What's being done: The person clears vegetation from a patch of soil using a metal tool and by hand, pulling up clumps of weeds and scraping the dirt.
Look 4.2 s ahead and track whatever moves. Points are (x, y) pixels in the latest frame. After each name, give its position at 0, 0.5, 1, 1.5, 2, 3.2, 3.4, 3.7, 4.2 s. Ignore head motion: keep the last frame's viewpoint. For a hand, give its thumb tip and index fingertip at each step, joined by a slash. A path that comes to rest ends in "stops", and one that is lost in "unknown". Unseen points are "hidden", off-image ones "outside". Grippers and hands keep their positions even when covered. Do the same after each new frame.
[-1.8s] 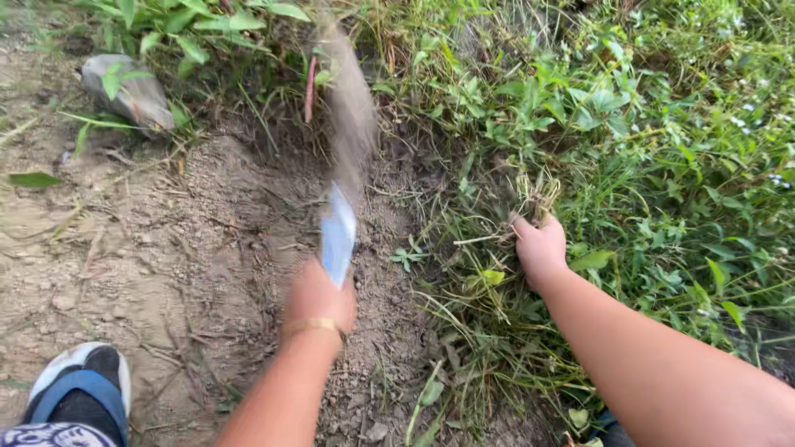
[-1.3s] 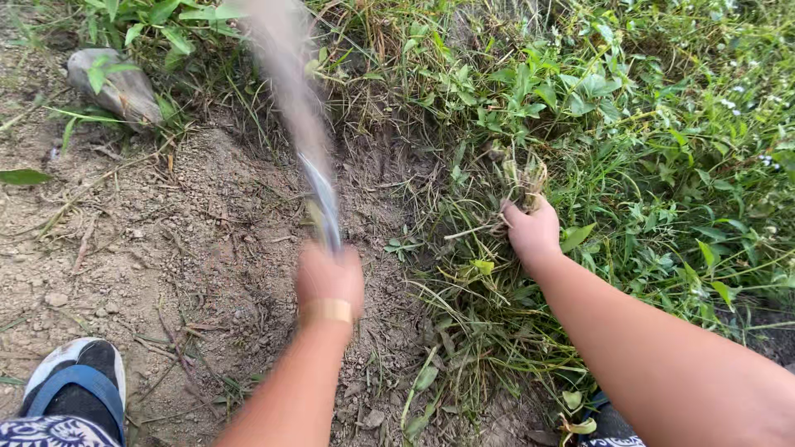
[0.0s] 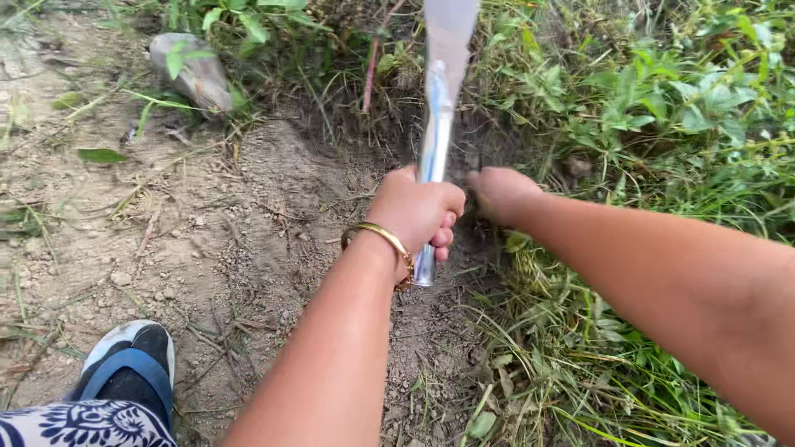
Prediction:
metal machete with steel handle: (440, 99) (412, 117) (412, 123) (405, 124) (419, 131) (421, 129) (433, 99) (434, 96) (453, 28)
bunch of weeds and grass: (497, 217) (606, 249) (505, 170) (500, 121) (506, 218) (538, 229) (548, 246) (560, 271) (567, 313)
left hand: (456, 203)/(446, 188) (436, 213)/(423, 202) (432, 217)/(420, 209) (429, 217)/(417, 209) (438, 220)/(428, 214) (431, 228)/(423, 219) (431, 194)/(423, 175) (435, 209)/(421, 187) (453, 197)/(442, 169)
right hand: (476, 207)/(472, 190) (593, 236)/(585, 248) (483, 170)/(489, 147) (500, 135)/(500, 130) (490, 206)/(492, 200) (516, 212)/(510, 219) (539, 221)/(530, 223) (551, 246)/(548, 252) (562, 251)/(547, 253)

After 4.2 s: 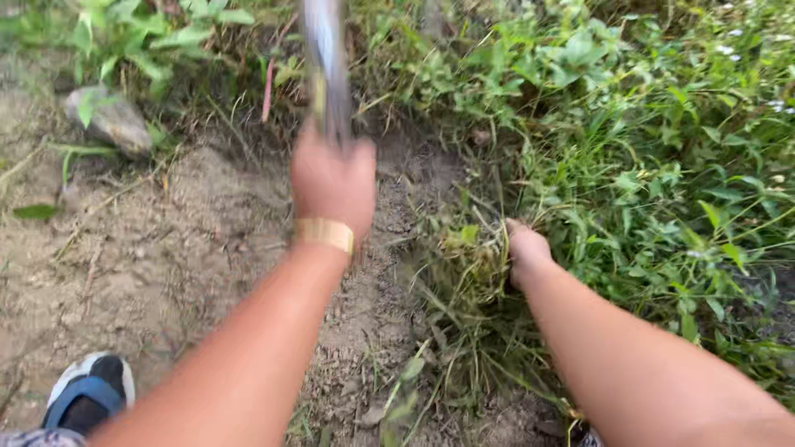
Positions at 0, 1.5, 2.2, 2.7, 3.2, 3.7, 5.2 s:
metal machete with steel handle: (323, 37) (364, 41) (441, 222) (402, 44) (400, 42) (323, 57) (351, 137)
bunch of weeds and grass: (478, 261) (497, 266) stops
clump of leafy green weeds: hidden (530, 230) (550, 241) (542, 238) (546, 240) (538, 224) (655, 278)
left hand: (360, 178)/(351, 156) (383, 146)/(375, 141) (408, 262)/(404, 254) (422, 141)/(412, 121) (431, 161)/(420, 152) (372, 185)/(370, 181) (354, 223)/(349, 218)
right hand: (505, 218)/(494, 222) (505, 247)/(519, 238) (521, 261)/(539, 257) (517, 263)/(534, 254) (514, 261)/(533, 252) (510, 245)/(527, 244) (602, 266)/(621, 262)

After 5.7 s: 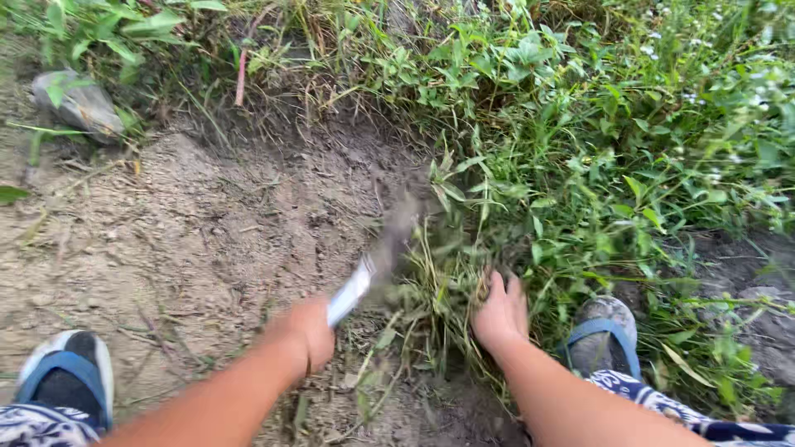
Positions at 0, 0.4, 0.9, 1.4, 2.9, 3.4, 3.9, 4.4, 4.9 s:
metal machete with steel handle: (366, 273) (240, 84) (249, 61) (241, 54) (313, 77) (370, 142) (333, 97) (309, 50) (350, 139)
bunch of weeds and grass: (453, 286) (437, 279) (453, 272) stops
left hand: (319, 305)/(320, 283) (275, 194)/(255, 181) (278, 184)/(268, 166) (265, 155)/(252, 133) (325, 147)/(312, 147) (390, 213)/(375, 221) (378, 170)/(362, 183) (351, 119)/(341, 114) (352, 220)/(344, 218)
right hand: (479, 310)/(497, 271) (464, 286)/(480, 246) (470, 187)/(473, 185) (478, 185)/(478, 187) (461, 202)/(452, 173) (476, 227)/(484, 221) (479, 228)/(495, 218) (475, 218)/(491, 206) (437, 232)/(427, 208)

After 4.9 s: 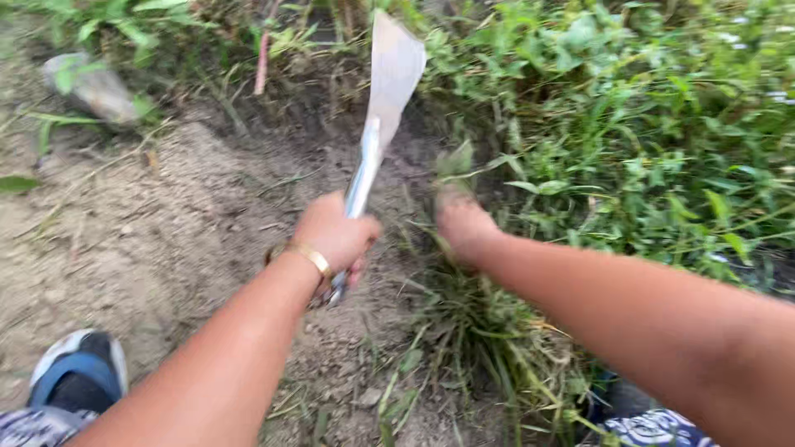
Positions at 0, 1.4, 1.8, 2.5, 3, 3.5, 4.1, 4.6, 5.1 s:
metal machete with steel handle: (374, 143) (432, 267) (365, 23) (412, 265) (360, 180) (395, 190) (316, 41) (360, 71) (347, 72)
left hand: (373, 233)/(363, 230) (378, 300)/(372, 289) (406, 122)/(375, 90) (383, 312)/(369, 291) (369, 274)/(362, 260) (389, 277)/(381, 268) (359, 167)/(344, 149) (370, 239)/(359, 229) (354, 213)/(345, 211)
right hand: (457, 241)/(448, 214) (522, 253)/(532, 263) (523, 265)/(534, 257) (512, 258)/(533, 238) (468, 251)/(474, 222) (501, 251)/(507, 248) (527, 286)/(531, 263) (504, 285)/(497, 281) (497, 284)/(488, 269)

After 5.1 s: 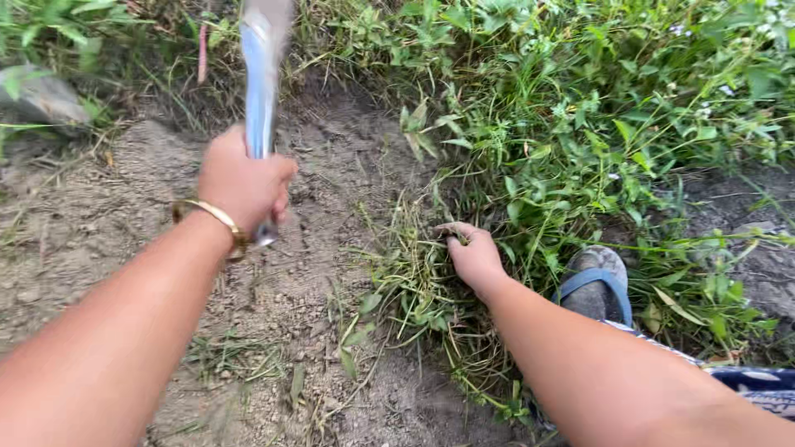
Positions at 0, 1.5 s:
metal machete with steel handle: (261, 52) (232, 145)
left hand: (294, 185)/(287, 185) (268, 230)/(254, 223)
right hand: (453, 241)/(443, 228) (403, 191)/(399, 197)

